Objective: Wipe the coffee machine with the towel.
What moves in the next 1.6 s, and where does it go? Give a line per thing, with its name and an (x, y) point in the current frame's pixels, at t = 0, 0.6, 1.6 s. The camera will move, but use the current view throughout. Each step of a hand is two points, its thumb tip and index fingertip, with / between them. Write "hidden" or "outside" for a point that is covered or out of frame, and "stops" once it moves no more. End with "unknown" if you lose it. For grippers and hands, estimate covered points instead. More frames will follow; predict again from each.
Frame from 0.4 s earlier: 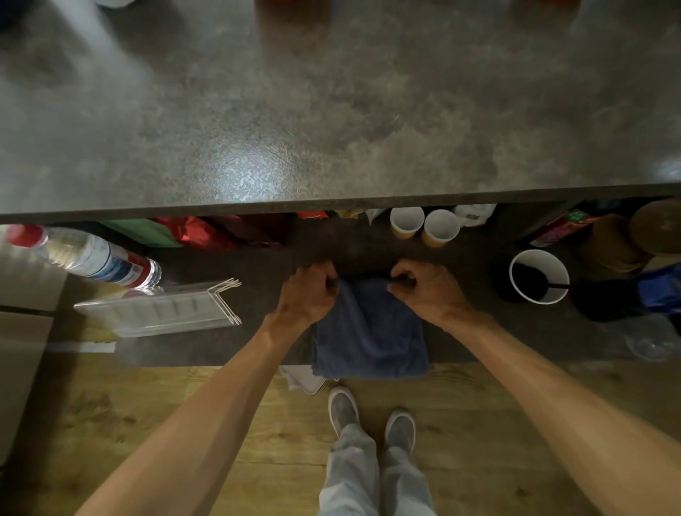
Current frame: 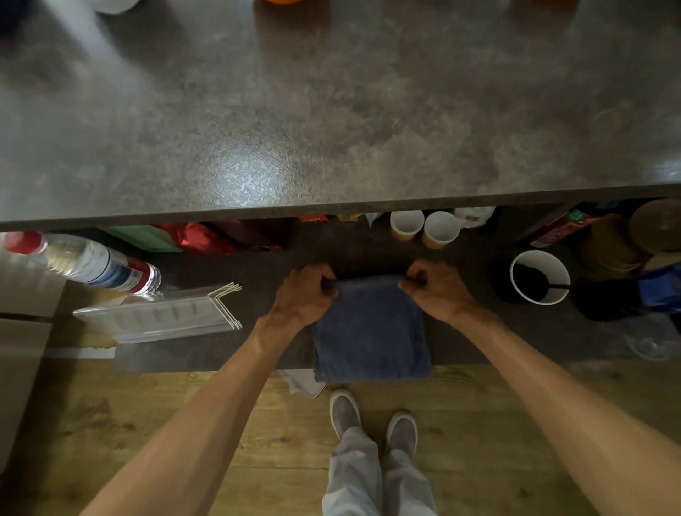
left hand: (332, 289)/(335, 284) (323, 356)/(331, 341) (371, 321)/(369, 290)
right hand: (400, 282)/(405, 282) (432, 339)/(424, 323) (383, 313)/(385, 287)

